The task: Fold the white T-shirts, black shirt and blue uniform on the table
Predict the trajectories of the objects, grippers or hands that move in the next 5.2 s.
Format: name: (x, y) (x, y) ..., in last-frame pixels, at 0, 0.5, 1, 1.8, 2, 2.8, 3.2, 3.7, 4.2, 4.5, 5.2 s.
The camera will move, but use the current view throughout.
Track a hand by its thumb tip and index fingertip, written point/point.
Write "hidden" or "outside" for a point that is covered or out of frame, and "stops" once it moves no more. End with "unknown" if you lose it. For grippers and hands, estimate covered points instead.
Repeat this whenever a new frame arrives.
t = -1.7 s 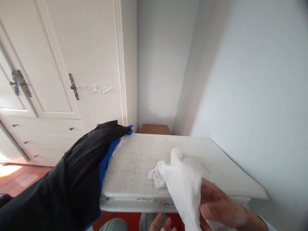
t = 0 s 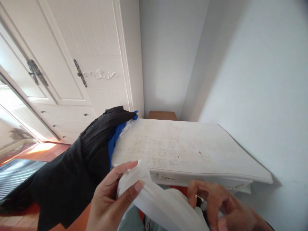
white T-shirt with red maple leaf logo: (161, 204) (167, 192) (204, 172) (187, 171) (168, 185) (180, 163) (177, 163) (179, 167) (199, 170) (196, 171) (262, 173)
left hand: (139, 184)/(133, 166) (157, 184)/(153, 168) (137, 169)/(137, 162) (122, 171)/(125, 169) (76, 173)/(79, 172) (155, 129)/(152, 121) (162, 148)/(159, 140) (158, 144)/(160, 147) (181, 146)/(180, 144) (218, 215)/(181, 147) (166, 135)/(167, 135)
right hand: outside/(215, 229) (180, 189)/(174, 186) (223, 132)/(222, 130) (225, 118)/(225, 108) (231, 130)/(229, 119) unknown

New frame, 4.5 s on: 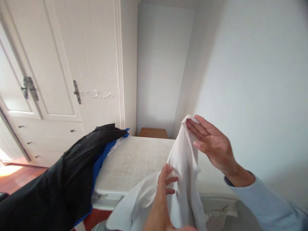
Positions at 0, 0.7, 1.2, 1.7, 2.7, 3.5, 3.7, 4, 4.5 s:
white T-shirt with red maple leaf logo: (176, 189) (209, 184) hidden (187, 182) (164, 157) (158, 166) (160, 170) (156, 173) (155, 174)
left hand: outside/(166, 167) (150, 156)/(153, 155) unknown
right hand: (195, 141)/(197, 117) (307, 103)/outside unknown

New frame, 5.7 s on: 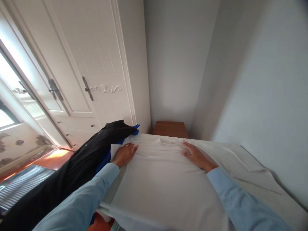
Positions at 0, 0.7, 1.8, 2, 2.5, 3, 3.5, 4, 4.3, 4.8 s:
left hand: (136, 146)/(134, 147) (157, 148)/(154, 139) (154, 145)/(153, 137) (164, 145)/(165, 138) (172, 155)/(170, 147) stops
right hand: (182, 151)/(181, 144) (199, 148)/(197, 143) (218, 147)/(218, 147) (224, 149)/(226, 149) (244, 159)/(241, 152) (240, 150)/(237, 146) (218, 138)/(215, 135) (203, 160)/(196, 150) (201, 160)/(198, 151) (202, 150)/(198, 146)

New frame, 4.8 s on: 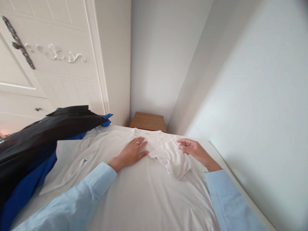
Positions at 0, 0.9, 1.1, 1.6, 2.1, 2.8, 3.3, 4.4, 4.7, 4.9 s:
left hand: (148, 152)/(147, 143) (152, 158)/(155, 149) (153, 158)/(155, 151) (153, 159)/(154, 149) (153, 160)/(156, 151) (152, 161)/(158, 150) (153, 161)/(157, 148) (155, 165)/(160, 150) stops
right hand: (180, 147)/(176, 143) (179, 145)/(177, 142) (179, 145)/(178, 148) (190, 144)/(188, 147) (185, 142)/(183, 142) (180, 142)/(179, 138) (181, 143)/(180, 139) (183, 151)/(182, 141) unknown

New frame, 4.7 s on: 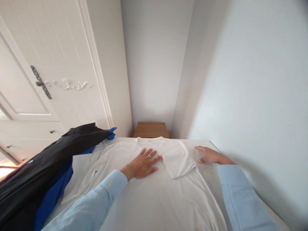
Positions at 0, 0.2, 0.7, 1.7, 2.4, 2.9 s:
white T-shirt with red maple leaf logo: (148, 186) (148, 186) (148, 186) (151, 193) stops

